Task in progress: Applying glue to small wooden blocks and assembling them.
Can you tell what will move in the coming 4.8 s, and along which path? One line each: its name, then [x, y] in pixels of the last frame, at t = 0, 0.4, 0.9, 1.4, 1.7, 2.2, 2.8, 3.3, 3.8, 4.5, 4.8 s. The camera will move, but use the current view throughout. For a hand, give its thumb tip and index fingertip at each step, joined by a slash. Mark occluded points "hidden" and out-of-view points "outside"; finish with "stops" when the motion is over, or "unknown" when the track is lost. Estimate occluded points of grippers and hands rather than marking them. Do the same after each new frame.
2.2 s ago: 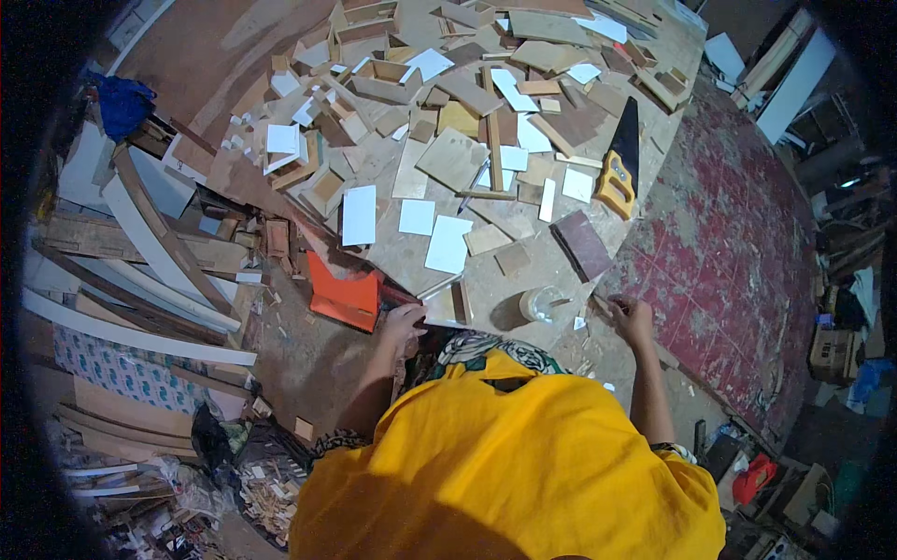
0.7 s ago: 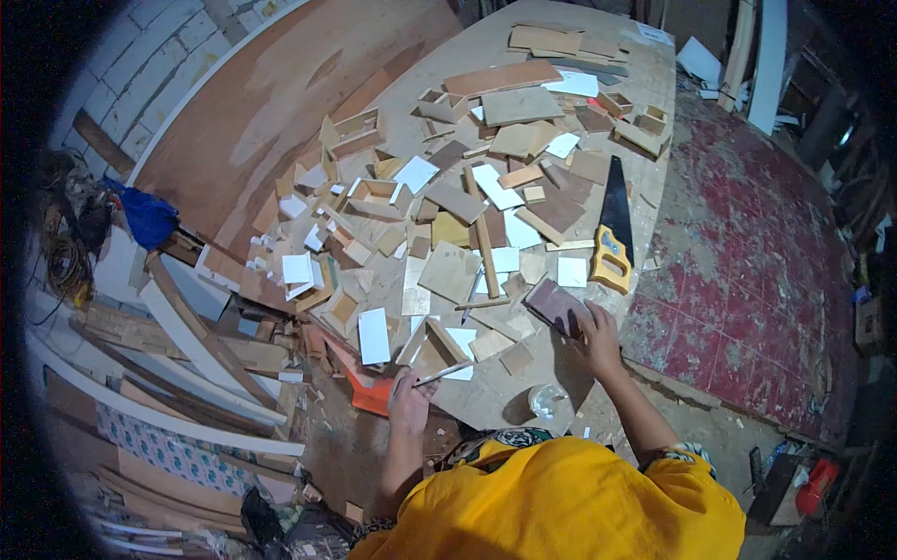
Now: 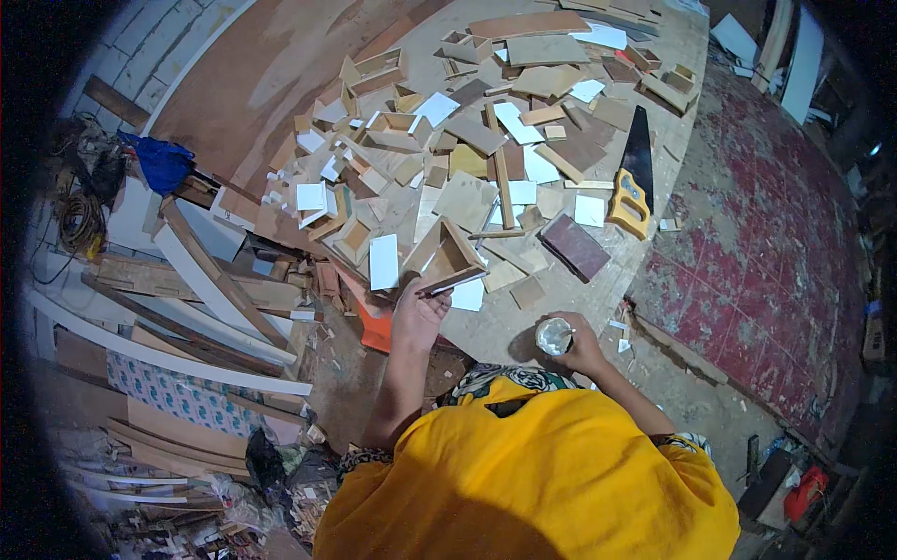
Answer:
tapered wooden box assembly: [444, 258] [453, 273] [486, 283] [495, 283] [509, 280] [508, 268] [503, 261] [501, 257] [518, 259] stops
clear plastic glue cup with stick: [555, 336] [576, 311] [570, 321] stops
left hand: [419, 280]/[425, 280] [421, 290]/[426, 288] [452, 293]/[465, 281] [458, 293]/[467, 284] [470, 293]/[471, 288] [468, 287]/[470, 286] [463, 284]/[470, 277] [467, 283]/[469, 281] [481, 290]/[483, 289] stops
right hand: [548, 355]/[554, 315] [574, 328]/[586, 288] [578, 304]/[567, 251] [556, 309]/[538, 253] [558, 309]/[551, 251] [558, 311]/[552, 254] [564, 321]/[552, 267] [581, 314]/[571, 262] [566, 307]/[567, 240] [586, 309]/[569, 269] [587, 298]/[588, 265]

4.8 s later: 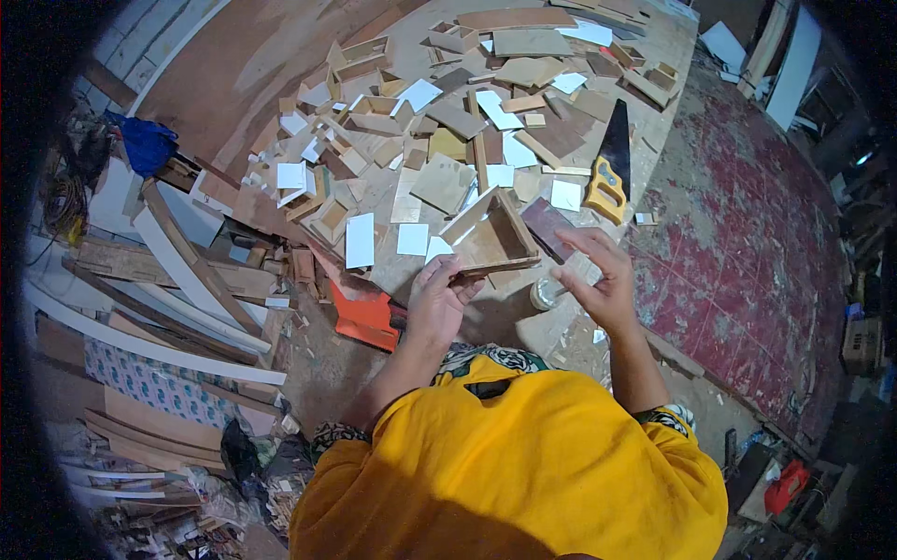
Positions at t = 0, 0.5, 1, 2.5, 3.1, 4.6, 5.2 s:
tapered wooden box assembly: [492, 235] [503, 245] [509, 253] [518, 271] [519, 271] [471, 252] [438, 266]
left hand: [451, 259]/[452, 261] [458, 265]/[461, 268] [464, 270]/[465, 274] [471, 278]/[474, 283] [473, 279]/[476, 282] [441, 275]/[442, 275] [423, 294]/[423, 286]
right hand: [562, 270]/[563, 236] [553, 287]/[555, 263] [561, 301]/[565, 263] [549, 334]/[561, 216] [555, 336]/[565, 211] [592, 255]/[606, 211] [600, 289]/[575, 290]

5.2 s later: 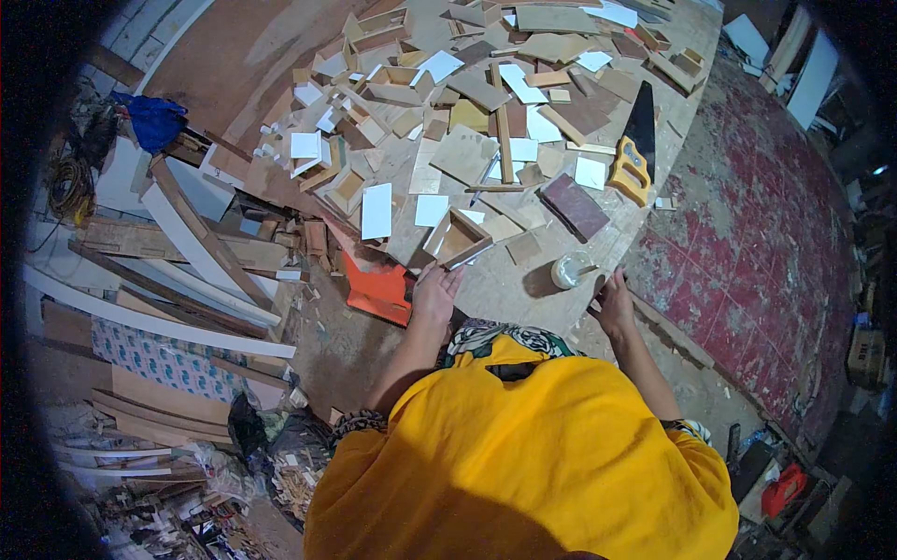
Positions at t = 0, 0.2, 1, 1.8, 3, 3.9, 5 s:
tapered wooden box assembly: [457, 239] [462, 246] [472, 280] [445, 335] [474, 296] stops
left hand: [440, 267]/[440, 259] [446, 273]/[445, 267] [449, 293]/[452, 290] [425, 315]/[434, 308] [481, 256]/[486, 258] [438, 256]/[433, 227] [432, 286]/[433, 250]
right hand: [620, 270]/[595, 270] [605, 284]/[596, 286] [570, 336]/[576, 338] [486, 311]/[483, 298] [601, 318]/[597, 309] [583, 318]/[591, 300] [531, 224]/[541, 227]

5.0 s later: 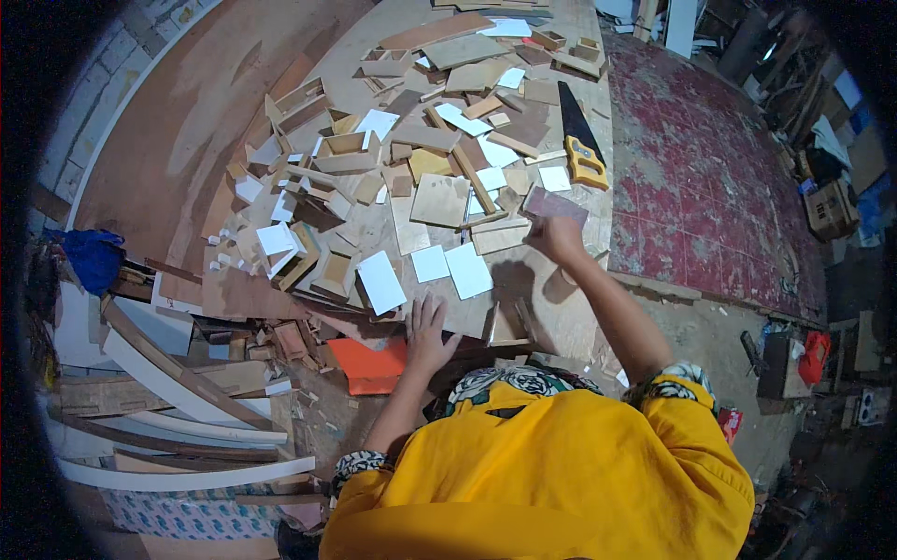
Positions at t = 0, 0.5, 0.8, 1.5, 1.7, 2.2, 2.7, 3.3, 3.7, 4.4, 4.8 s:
small tapered plywood piece: [352, 231] [352, 231] [352, 231] [352, 231] [352, 231] [359, 220] [486, 256] [502, 292] stops
square plywood panel: [440, 200] [440, 200] [434, 203] [468, 161] stops
right hand: [526, 242]/[535, 240] [511, 202]/[516, 191] [457, 206]/[452, 173] [404, 204]/[391, 196] [401, 197]/[403, 193] [372, 228]/[371, 217] [490, 271]/[499, 262] [513, 293]/[514, 288] [512, 300]/[514, 294] [508, 298]/[512, 292] [512, 289]/[514, 289]

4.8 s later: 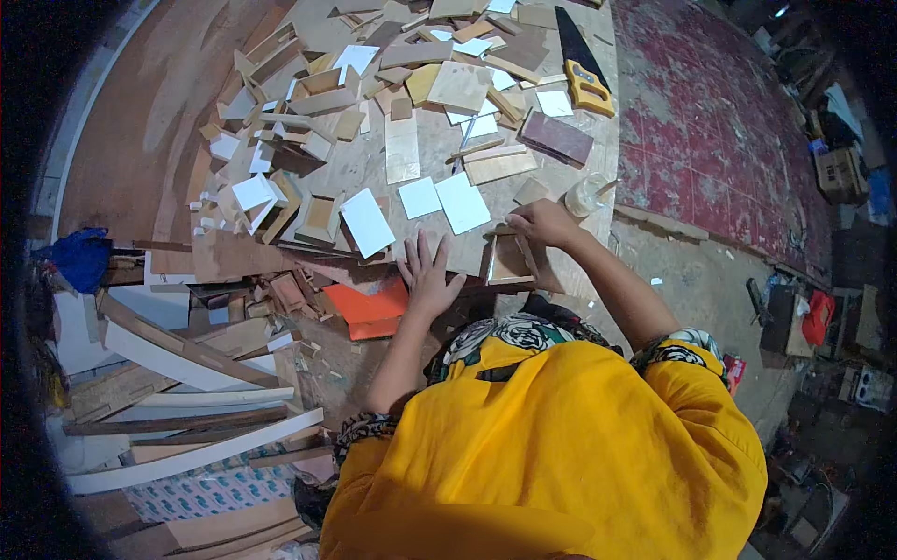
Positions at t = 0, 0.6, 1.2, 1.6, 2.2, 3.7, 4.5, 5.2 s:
left hand: [462, 280]/[444, 237] [492, 300]/[485, 224] [492, 296]/[486, 226] [496, 293]/[473, 226] [480, 262]/[476, 240] [476, 271]/[477, 256] stops

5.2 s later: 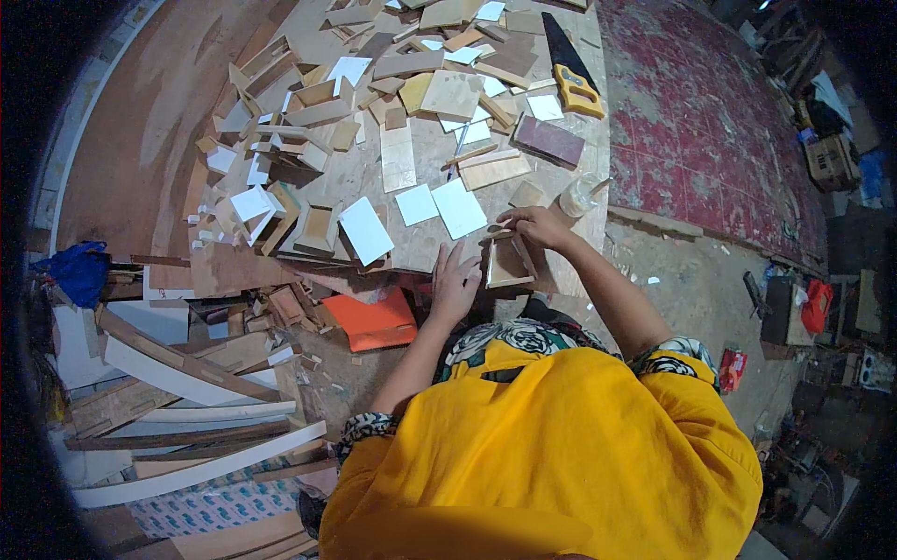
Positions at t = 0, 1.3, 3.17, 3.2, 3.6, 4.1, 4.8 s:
small tapered plywood piece: [496, 234] [496, 235] [487, 207] [480, 220] [492, 239] [509, 297] [496, 259]
left hand: [476, 274]/[476, 260] [481, 275]/[478, 260] [467, 262]/[466, 249] [463, 257]/[465, 247] [486, 253]/[493, 248] [499, 294]/[502, 287] [482, 265]/[490, 256]
right hand: [517, 227]/[501, 222] [513, 230]/[505, 227] [509, 207]/[502, 200] [510, 213]/[502, 207] [518, 243]/[507, 234] [520, 296]/[523, 286] [590, 191]/[590, 183]

